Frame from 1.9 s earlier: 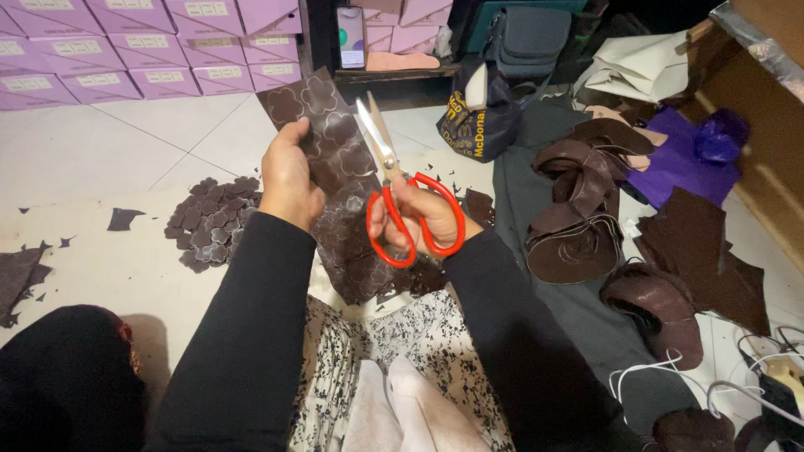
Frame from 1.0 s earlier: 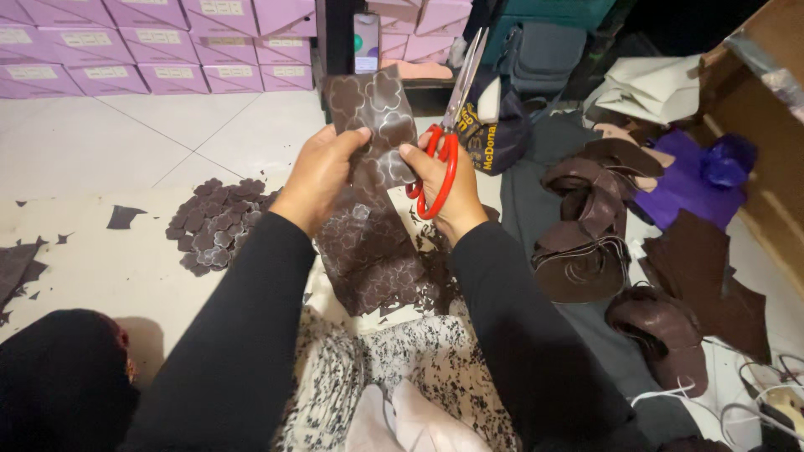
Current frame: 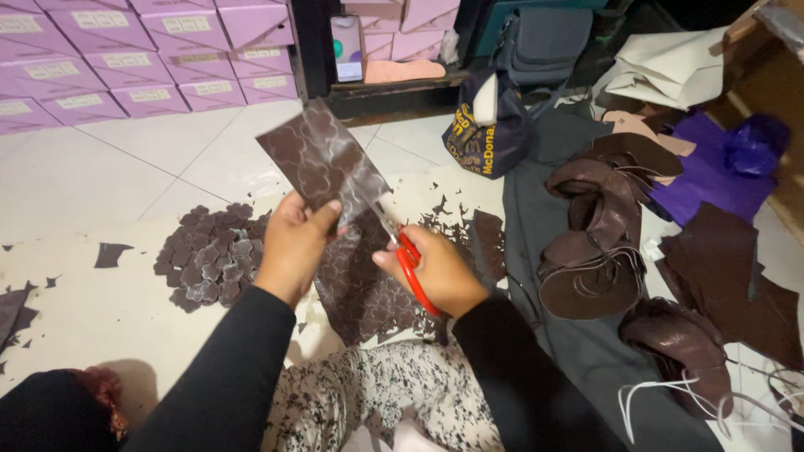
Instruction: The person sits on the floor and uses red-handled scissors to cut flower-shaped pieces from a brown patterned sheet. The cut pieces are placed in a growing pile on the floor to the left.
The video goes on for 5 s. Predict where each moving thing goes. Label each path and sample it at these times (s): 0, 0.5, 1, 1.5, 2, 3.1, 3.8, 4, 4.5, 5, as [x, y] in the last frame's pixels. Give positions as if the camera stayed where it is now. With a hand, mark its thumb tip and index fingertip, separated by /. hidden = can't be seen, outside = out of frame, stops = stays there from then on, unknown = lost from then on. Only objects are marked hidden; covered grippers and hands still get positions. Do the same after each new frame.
red-handled scissors: [402, 249] [408, 253] [408, 228] [409, 229] [409, 230] [408, 229] [406, 227] [408, 223] [402, 228] [403, 229]
brown flower-patterned sheet piece: [323, 163] [330, 159] [320, 108] [350, 110] [353, 116] [361, 118] [363, 119] [357, 119] [354, 123] [344, 117]
left hand: [335, 205]/[335, 189] [336, 208]/[337, 194] [340, 164]/[336, 144] [359, 171]/[358, 154] [357, 172]/[357, 154] [366, 172]/[366, 154] [365, 174]/[365, 154] [364, 172]/[364, 155] [360, 170]/[356, 149] [353, 167]/[351, 143]
right hand: [377, 259]/[395, 257] [386, 266]/[395, 267] [388, 234]/[392, 254] [395, 235]/[393, 254] [395, 233]/[405, 263] [396, 235]/[412, 271] [391, 236]/[403, 261] [390, 237]/[402, 245] [389, 239]/[394, 261] [394, 235]/[404, 265]

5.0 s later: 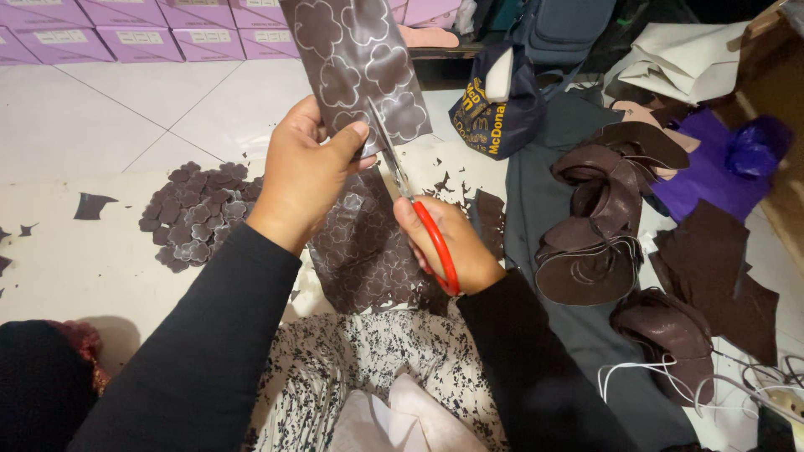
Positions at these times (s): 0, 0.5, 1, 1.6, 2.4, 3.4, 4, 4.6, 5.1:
brown flower-patterned sheet piece: [359, 70] [365, 74] [369, 73] [385, 90] [378, 110] [381, 117] [385, 133] [383, 144] [391, 153]
left hand: [364, 126]/[363, 101] [367, 129]/[365, 107] [370, 130]/[370, 106] [383, 142]/[386, 119] [367, 127]/[373, 116] [378, 138]/[384, 130] [372, 130]/[377, 122] stops

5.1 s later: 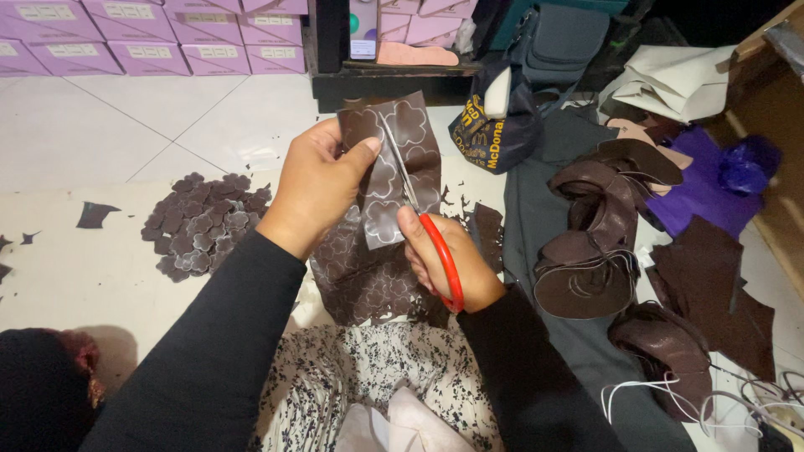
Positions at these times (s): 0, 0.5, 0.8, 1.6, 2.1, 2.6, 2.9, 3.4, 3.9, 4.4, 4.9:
red-handled scissors: [418, 212] [417, 209] [417, 212] [406, 209] [412, 207] [462, 180] [475, 179] [426, 198] [406, 204] stops
brown flower-patterned sheet piece: [393, 166] [393, 178] [390, 187] [378, 194] [370, 204] [400, 183] [396, 172] [339, 143] [321, 137] stops
left hand: [376, 144]/[383, 138] [384, 155]/[392, 153] [385, 161]/[394, 159] [378, 168]/[387, 167] [383, 182]/[376, 154] [379, 176]/[351, 179] [425, 216]/[415, 215] [383, 156]/[390, 162] [370, 148]/[377, 158] [372, 146]/[376, 153] [379, 147]/[379, 157]
right hand: [406, 211]/[418, 255] [404, 207]/[410, 247] [405, 210]/[408, 248] [395, 201]/[396, 248] [391, 191]/[393, 235] [434, 185]/[433, 187] [441, 183]/[441, 185] [399, 206]/[397, 220] [386, 210]/[383, 232] [389, 208]/[381, 230] [397, 201]/[389, 236]

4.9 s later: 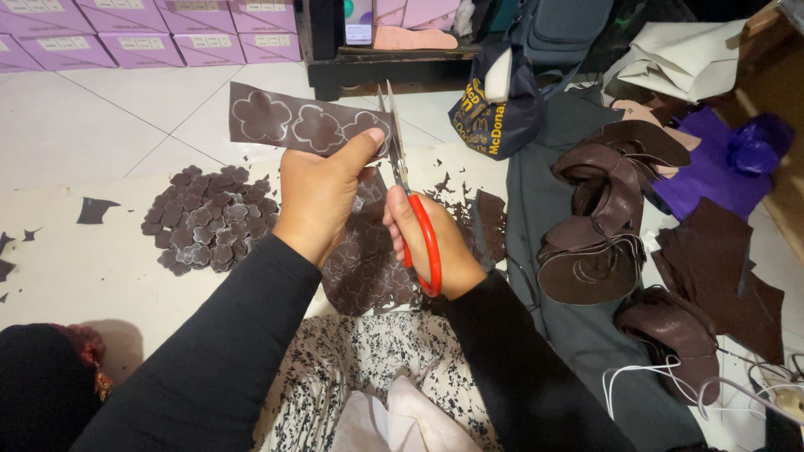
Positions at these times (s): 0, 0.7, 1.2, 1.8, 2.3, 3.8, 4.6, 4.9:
red-handled scissors: [406, 191] [406, 193] [410, 197] [411, 196] [425, 191] [408, 197] stops
brown flower-patterned sheet piece: [310, 123] [299, 104] [295, 91] [305, 93] [362, 83] [388, 83] [392, 76] [397, 74]
left hand: [375, 134]/[376, 145] [369, 130]/[368, 117] [362, 132]/[357, 100] [365, 139]/[358, 98] [369, 142]/[363, 135] [370, 127]/[374, 135] [370, 124]/[379, 129] [372, 126]/[380, 134]
right hand: [396, 189]/[389, 225] [392, 198]/[402, 232] [397, 200]/[416, 237] [398, 193]/[410, 238] [411, 189]/[406, 224] [397, 198]/[395, 232] [396, 196]/[393, 229] [400, 193]/[400, 228]

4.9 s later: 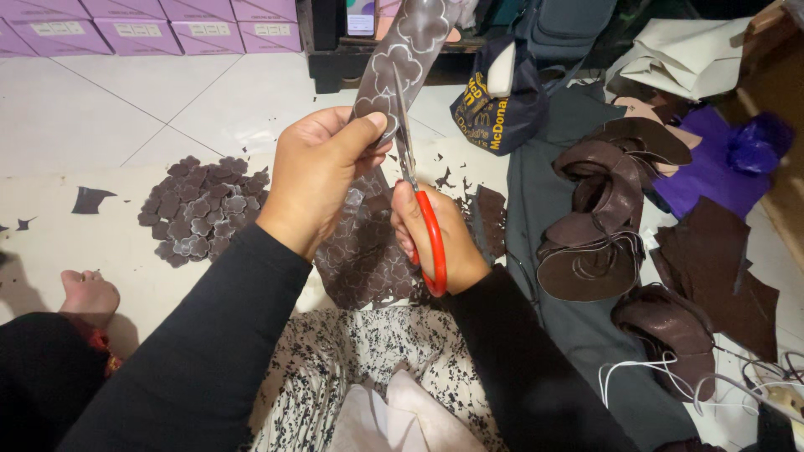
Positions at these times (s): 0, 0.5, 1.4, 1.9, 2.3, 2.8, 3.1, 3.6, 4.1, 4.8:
brown flower-patterned sheet piece: [402, 65] [395, 79] [401, 83] [409, 94] [409, 100] [400, 110] [401, 106] [420, 127] [410, 133] [422, 123]
left hand: [375, 118]/[383, 126] [361, 118]/[363, 132] [375, 123]/[378, 137] [381, 124]/[383, 140] [374, 125]/[374, 139] [364, 127]/[364, 141] [367, 124]/[368, 136] [378, 137]/[380, 152] [372, 134]/[375, 147] [378, 125]/[383, 131]
right hand: [402, 187]/[401, 222] [395, 196]/[415, 228] [398, 188]/[402, 223] [404, 190]/[398, 224] [406, 193]/[411, 228] [402, 201]/[417, 236] [400, 197]/[413, 231] [411, 195]/[418, 234] [403, 196]/[416, 233] [400, 186]/[403, 221]

